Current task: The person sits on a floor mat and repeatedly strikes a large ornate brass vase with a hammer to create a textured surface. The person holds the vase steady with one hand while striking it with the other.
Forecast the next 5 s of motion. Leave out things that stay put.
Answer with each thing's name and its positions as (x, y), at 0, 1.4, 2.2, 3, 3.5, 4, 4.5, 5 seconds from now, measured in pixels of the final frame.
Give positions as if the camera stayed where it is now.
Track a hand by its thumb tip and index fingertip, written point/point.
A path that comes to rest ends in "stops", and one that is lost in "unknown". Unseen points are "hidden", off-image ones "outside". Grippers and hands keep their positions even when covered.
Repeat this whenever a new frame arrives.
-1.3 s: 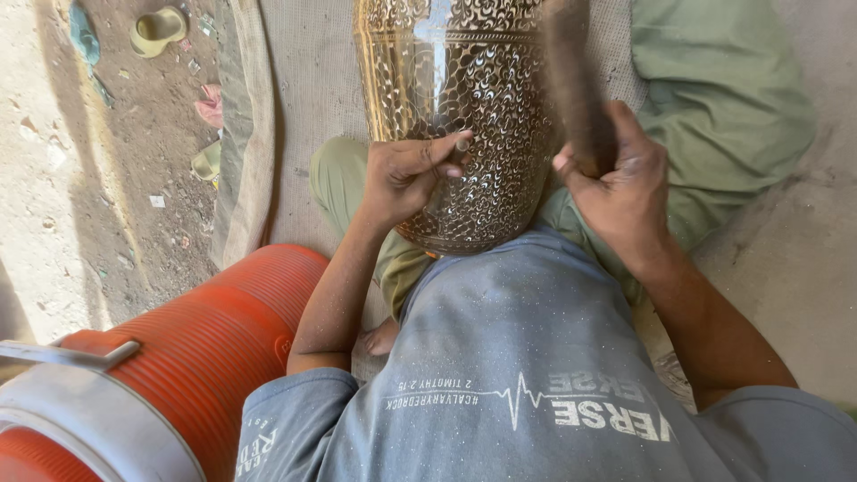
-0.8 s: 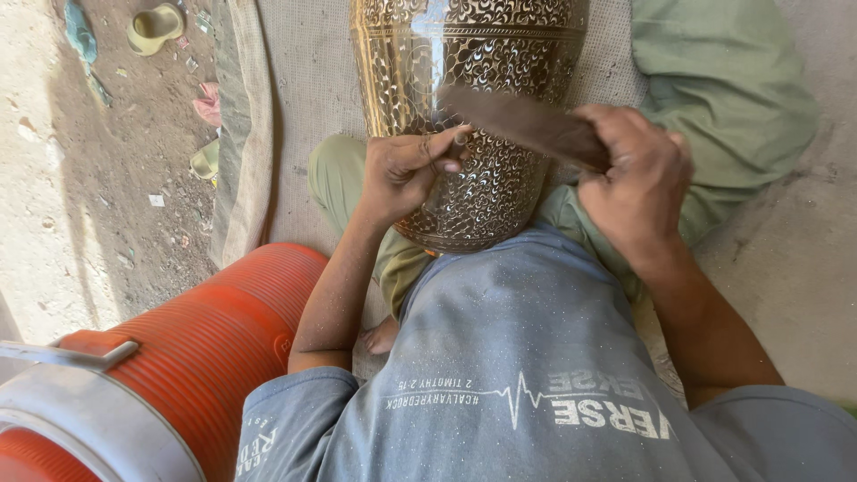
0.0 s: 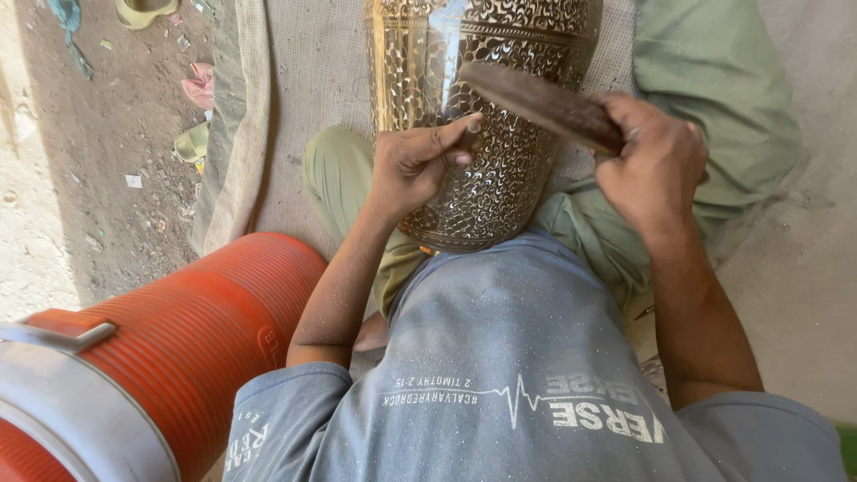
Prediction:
wooden mallet stick: (556, 110) (529, 130) (548, 129) (584, 112) (536, 127) (627, 63) (547, 117) (596, 121)
small metal chisel: (473, 127) (457, 132) (469, 128) (465, 132) (456, 134) (447, 129) (469, 139) (459, 144)
left hand: (468, 148)/(476, 118) (446, 146)/(461, 124) (447, 139)/(466, 123) (446, 152)/(461, 129) (444, 157)/(458, 133) (440, 153)/(447, 128) (452, 167)/(468, 139) (444, 173)/(461, 143)
right hand: (598, 125)/(592, 115) (572, 138)/(557, 127) (579, 152)/(579, 134) (543, 168)/(561, 130) (571, 159)/(565, 158) (543, 145)/(559, 110) (566, 167)/(563, 140) (550, 172)/(567, 134)

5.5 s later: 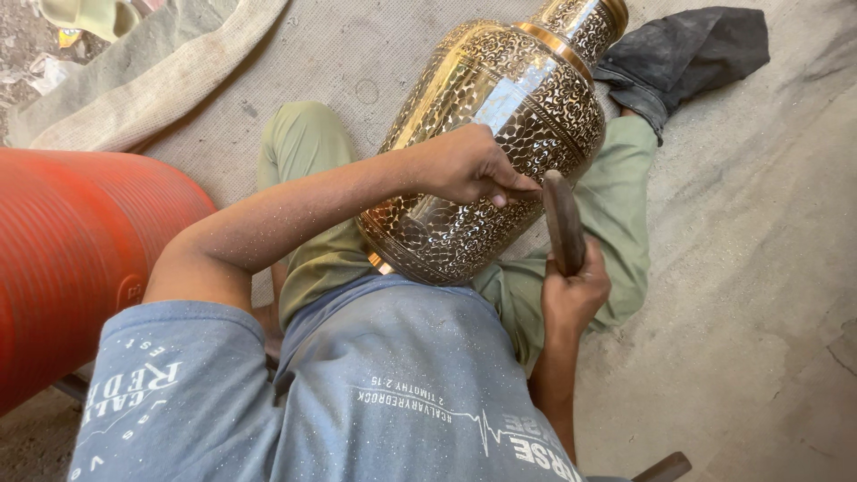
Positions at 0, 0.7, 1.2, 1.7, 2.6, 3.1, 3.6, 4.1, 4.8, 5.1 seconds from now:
wooden mallet stick: (564, 228) (631, 241) (581, 242) (625, 248) (584, 230) (665, 224) (629, 241) (663, 234) (629, 255) (647, 239)
small metal chisel: (536, 191) (560, 189) (554, 196) (565, 196) (580, 187) (578, 186) (585, 194) (579, 191) stops
left hand: (506, 207)/(538, 194) (534, 190)/(561, 189) (545, 202)/(562, 205) (544, 204)/(570, 199) (558, 201)/(586, 190) (551, 202)/(587, 186) (561, 208)/(601, 195) (552, 205)/(591, 190) stops
right hand: (557, 259)/(565, 242) (572, 250)/(602, 239) (592, 267)/(606, 255) (604, 269)/(623, 262) (586, 265)/(604, 248) (634, 256)/(665, 243) (629, 273)/(657, 245) (637, 262)/(677, 247) (632, 277)/(652, 261) (627, 267)/(645, 263)

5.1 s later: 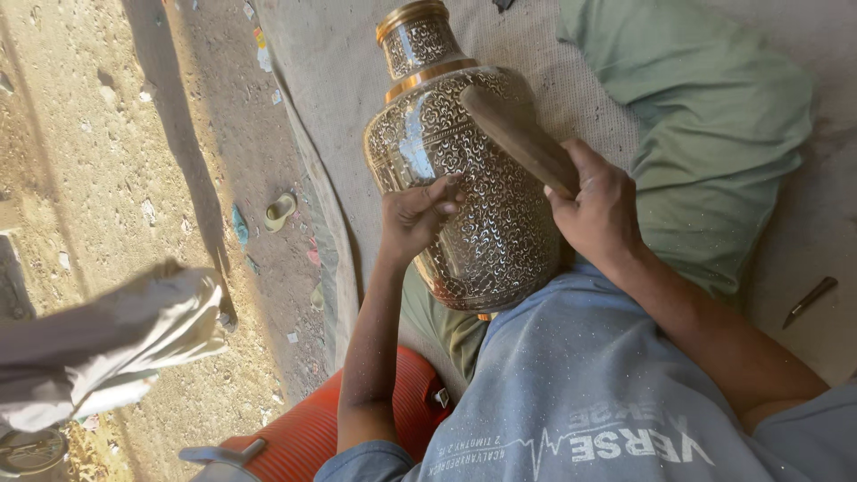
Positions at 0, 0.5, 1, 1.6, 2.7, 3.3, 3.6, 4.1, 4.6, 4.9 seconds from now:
wooden mallet stick: (530, 147) (527, 168) (534, 122) (512, 160) (482, 187) (492, 193) (503, 158) (498, 196) (510, 182) (498, 188)
small metal chisel: (455, 182) (454, 180) (458, 177) (431, 185) (436, 191) (437, 193) (440, 190) (437, 194) (441, 188) (432, 196)
left hand: (454, 202)/(454, 177) (455, 197)/(460, 176) (456, 197)/(459, 172) (438, 208)/(434, 181) (438, 210)/(433, 187) (441, 209)/(437, 189) (438, 211)/(432, 189) (442, 209)/(437, 189) (441, 208)/(444, 188) (438, 210)/(445, 194)
right hand: (549, 180)/(555, 162) (569, 173)/(556, 157) (530, 170)/(536, 149) (546, 195)/(553, 164) (524, 185)/(502, 161) (533, 195)/(514, 179) (518, 201)/(523, 173) (533, 193)/(522, 182) (552, 188)/(530, 160) (543, 198)/(518, 174)

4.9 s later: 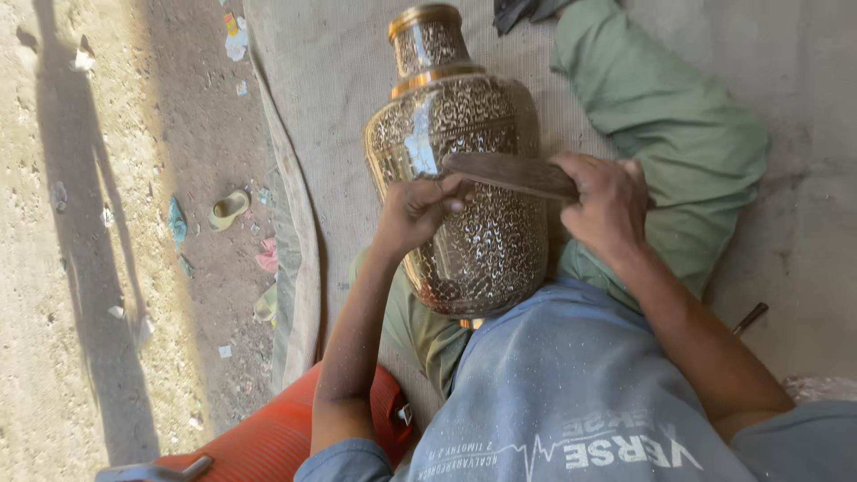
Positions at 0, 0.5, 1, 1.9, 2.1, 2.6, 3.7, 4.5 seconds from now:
wooden mallet stick: (533, 178) (712, 99) (589, 226) (560, 238) (560, 238) hidden (504, 177) (527, 171)
small metal chisel: (459, 182) (435, 172) (410, 177) (412, 174) (411, 176) hidden (443, 186) (452, 187)
left hand: (464, 197)/(474, 181) (443, 193)/(437, 167) (420, 187)/(405, 165) (419, 188)/(400, 158) (418, 187)/(399, 157) (398, 181)/(378, 148) (438, 212)/(446, 185) (440, 213)/(450, 187)
right hand: (565, 197)/(548, 170) (642, 122)/(669, 93) (574, 237)/(593, 194) outside outside (523, 219)/(538, 211) (521, 223)/(522, 193) (529, 225)/(531, 194)

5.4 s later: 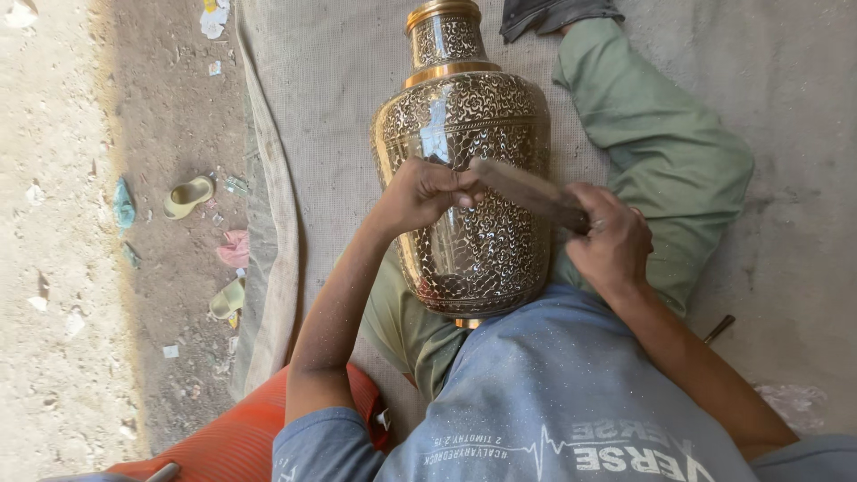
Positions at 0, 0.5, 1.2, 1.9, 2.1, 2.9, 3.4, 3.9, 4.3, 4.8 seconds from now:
wooden mallet stick: (538, 197) (578, 169) (617, 157) (563, 173) (621, 142) (627, 145) (590, 168) (639, 140) (625, 140) (564, 158)
small metal chisel: (478, 179) (489, 178) (500, 180) (520, 165) (520, 157) (526, 157) (524, 158) (528, 160) (530, 157) (530, 153)
left hand: (476, 200)/(486, 190) (475, 196)/(489, 178) (483, 200)/(500, 177) (502, 188)/(517, 167) (507, 178)/(519, 157) (517, 180)/(520, 173) (519, 176)/(527, 170) (518, 176)/(528, 161) stops
right hand: (564, 216)/(575, 181) (571, 219)/(576, 179) (567, 208)/(576, 186) (572, 221)/(583, 192) (572, 198)/(595, 156) (592, 199)/(606, 168) (601, 195)/(614, 163) (595, 196)/(608, 166) (594, 197)/(607, 167) (590, 192)/(595, 170)

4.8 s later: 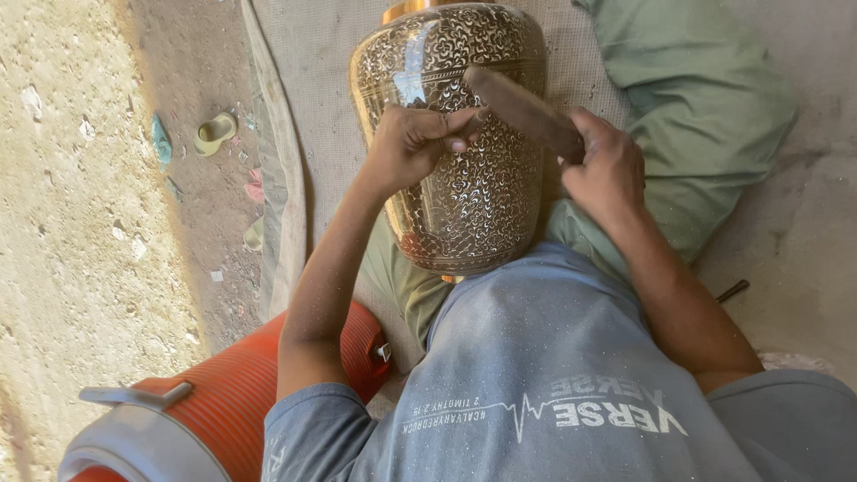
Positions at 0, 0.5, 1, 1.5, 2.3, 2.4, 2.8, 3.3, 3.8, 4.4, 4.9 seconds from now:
wooden mallet stick: (530, 116) (595, 61) (522, 78) (553, 11) (560, 30) (518, 72) (522, 72) (538, 59) (559, 11) (494, 40) outside
small metal chisel: (481, 115) (475, 113) (454, 90) (452, 85) (455, 88) (452, 87) (452, 87) (454, 87) (429, 81) (432, 78) (425, 82)
left hand: (470, 138)/(479, 122) (458, 137)/(472, 108) (450, 119)/(455, 102) (453, 114)/(453, 81) (449, 115)/(455, 104) (445, 114)/(454, 93) (441, 109)/(452, 89) (438, 112)/(452, 110) (428, 109)/(422, 74) stops
right hand: (562, 154)/(569, 130) (552, 137)/(552, 114) (549, 114)/(558, 68) (551, 83)/(541, 41) (559, 90)/(552, 63) (553, 95)/(553, 64) (555, 104)/(551, 71) (563, 98)/(558, 86) (521, 62)/(523, 20) (529, 69)/(521, 32) (524, 80)/(518, 42)

